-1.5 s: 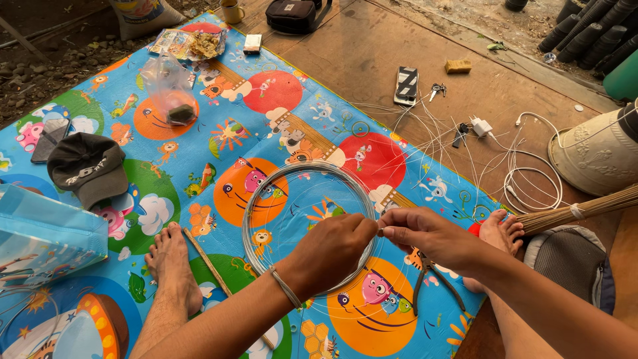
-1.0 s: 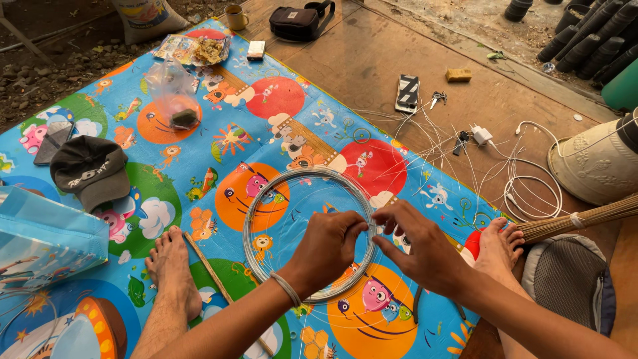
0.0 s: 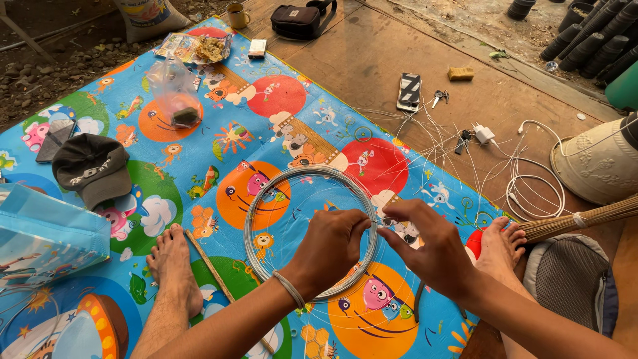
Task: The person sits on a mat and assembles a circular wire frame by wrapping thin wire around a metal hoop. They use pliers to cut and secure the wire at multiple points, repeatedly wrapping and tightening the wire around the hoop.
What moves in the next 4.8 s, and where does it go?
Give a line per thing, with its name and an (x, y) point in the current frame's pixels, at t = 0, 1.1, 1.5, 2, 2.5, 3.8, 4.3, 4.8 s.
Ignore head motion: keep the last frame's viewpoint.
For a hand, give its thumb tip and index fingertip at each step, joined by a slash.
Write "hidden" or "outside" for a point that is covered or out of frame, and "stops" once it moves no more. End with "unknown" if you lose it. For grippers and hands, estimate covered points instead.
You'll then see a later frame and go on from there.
black cutting pliers: (427, 287) (427, 287) (427, 287) (427, 287) (431, 283) (459, 222) (453, 216) (440, 228)
thin silver wire piece: (374, 224) (372, 242) (372, 249) (349, 219) (352, 230) (372, 232) (376, 230) (361, 225)
left hand: (367, 222)/(366, 228) (353, 252)/(360, 246) (355, 260)/(362, 252) (337, 220)/(342, 223) (341, 225)/(352, 233) (361, 235)/(365, 257) (362, 240)/(362, 236) (348, 218)/(352, 233)
right hand: (382, 231)/(387, 212) (376, 246)/(372, 244) (374, 250)/(370, 256) (404, 237)/(415, 242) (412, 317)/(445, 289) (387, 228)/(390, 216) (390, 223)/(398, 213) (394, 225)/(407, 214)

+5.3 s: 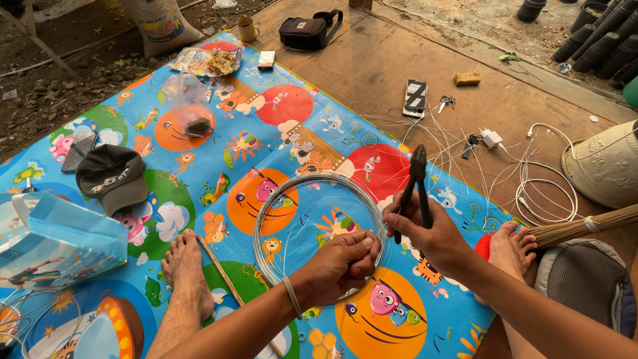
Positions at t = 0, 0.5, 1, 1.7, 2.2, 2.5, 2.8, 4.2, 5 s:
black cutting pliers: (417, 184) (403, 196) (405, 197) (418, 196) (405, 195) (415, 185) (403, 188) (386, 219) (384, 221)
thin silver wire piece: (380, 232) (387, 233) (391, 231) (374, 231) (357, 232) (346, 219) (379, 223) (354, 211) (354, 213)
left hand: (372, 238)/(374, 254) (371, 259)/(374, 241) (381, 247)/(382, 241) (368, 229)/(372, 236) (317, 225)/(325, 230) (289, 227)/(291, 220) (357, 231)/(363, 224) (345, 215)/(346, 217) (348, 218)/(345, 224)
right hand: (392, 217)/(396, 211) (397, 224)/(406, 217) (394, 225)/(400, 220) (393, 226)/(400, 215) (391, 222)/(400, 218) (399, 215)/(409, 210) (390, 222)/(400, 216) (400, 238)/(414, 221) (403, 237)/(411, 220)

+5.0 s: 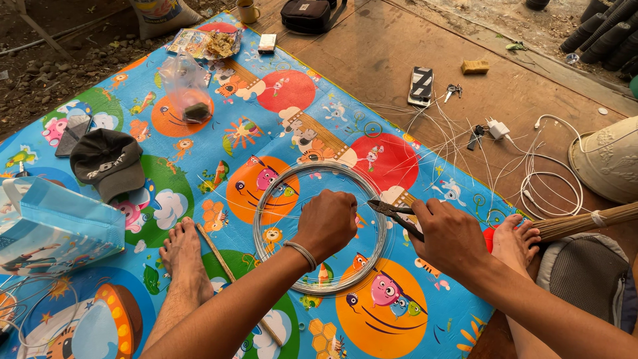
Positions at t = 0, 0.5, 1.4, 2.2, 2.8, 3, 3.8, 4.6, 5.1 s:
black cutting pliers: (395, 214) (395, 215) (404, 214) (387, 188) (375, 207) (374, 214) (373, 191) (364, 223) (366, 224)
thin silver wire piece: (361, 204) (361, 207) (363, 186) (370, 180) (340, 189) (329, 187) (360, 197) (298, 197) (304, 222)
left hand: (354, 210)/(351, 216) (353, 211)/(350, 219) (343, 181)/(354, 181) (358, 153)/(372, 156) (316, 146)/(327, 151) (295, 140)/(308, 143) (355, 185)/(364, 194) (236, 141)/(244, 144) (236, 178)/(239, 180)
right hand: (411, 230)/(420, 213) (413, 230)/(419, 214) (390, 235)/(397, 234) (373, 212)/(364, 210) (364, 226)/(361, 232) (363, 232)/(362, 239) (365, 211)/(353, 208) (356, 245)/(358, 246) (360, 245)/(365, 247)

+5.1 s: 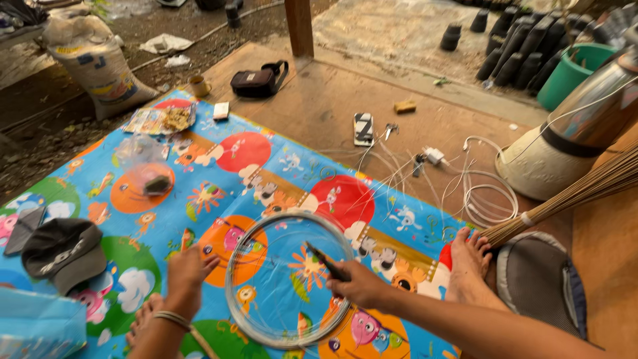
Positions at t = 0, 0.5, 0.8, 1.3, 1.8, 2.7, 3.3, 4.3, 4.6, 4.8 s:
black cutting pliers: (328, 263) (320, 270) (318, 272) (317, 274) (334, 264) (315, 288) (314, 285) (374, 334) stops
thin silver wire piece: (269, 271) (317, 280) (227, 326) (319, 285) (298, 258) (294, 259) (296, 260) (314, 341) (327, 319) (372, 254)
left hand: (199, 239)/(203, 241) (311, 290)/(320, 280) (307, 295)/(316, 294) (317, 287)/(319, 290) (289, 263)/(293, 266) (289, 260)/(294, 262) (290, 261)/(294, 263) outside outside/(357, 354) (323, 338)/(334, 314)
right hand: (325, 285)/(330, 287) (323, 287)/(326, 288) (324, 291)/(323, 292) (325, 289)/(331, 288) (342, 287)/(342, 286) (325, 307)/(324, 310) (328, 303)/(328, 310) (311, 341)/(312, 343) (331, 306)/(325, 315) (381, 245)/(375, 251)

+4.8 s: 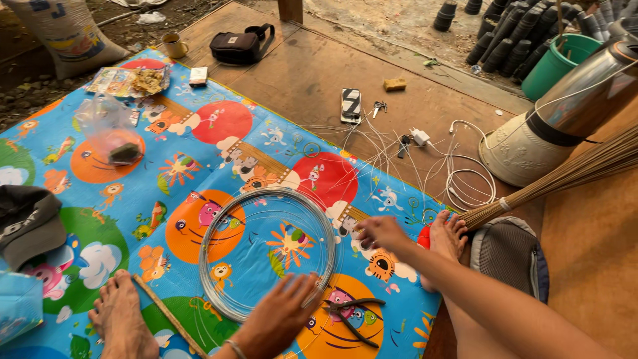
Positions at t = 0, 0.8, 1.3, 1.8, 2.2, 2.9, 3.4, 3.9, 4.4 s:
thin silver wire piece: (353, 233) (395, 248) (360, 254) (316, 235) (315, 269) (314, 244) (311, 254) (309, 262) (325, 247)
left hand: (301, 316)/(313, 292) (155, 311)/(116, 268) (167, 333)/(166, 324) (243, 282)/(251, 265) (330, 304)/(314, 236) (292, 244)/(312, 244) (300, 272)/(305, 262) (310, 269)/(305, 261) (322, 258)/(320, 256)
right hand: (362, 224)/(356, 230) (407, 252)/(405, 248) (362, 259)/(364, 259) (324, 240)/(321, 239) (310, 281)/(307, 285) (326, 251)/(321, 248) (323, 268)/(315, 261) (322, 266)/(317, 260) (332, 246)/(329, 240)

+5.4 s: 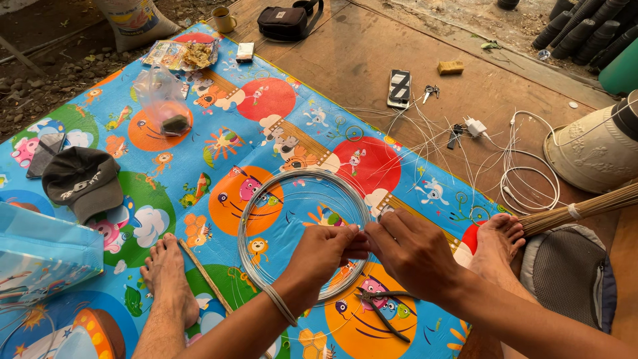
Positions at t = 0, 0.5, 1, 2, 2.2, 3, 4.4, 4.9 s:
thin silver wire piece: (362, 231) (372, 215) (363, 220) (360, 224) (328, 233) (299, 246) (288, 207) (305, 176)
left hand: (359, 228)/(368, 242) (367, 215)/(369, 218) (358, 218)/(359, 225) (340, 231)/(346, 227) (320, 229)/(322, 229) (272, 229)/(282, 227) (262, 196)/(274, 197) (270, 149)/(284, 151)
right hand: (370, 240)/(371, 229) (378, 218)/(375, 222) (372, 231)/(370, 219) (376, 212)/(366, 226) (370, 262)/(374, 262) (319, 291)/(318, 279) (410, 186)/(404, 189) (451, 224)/(442, 222)

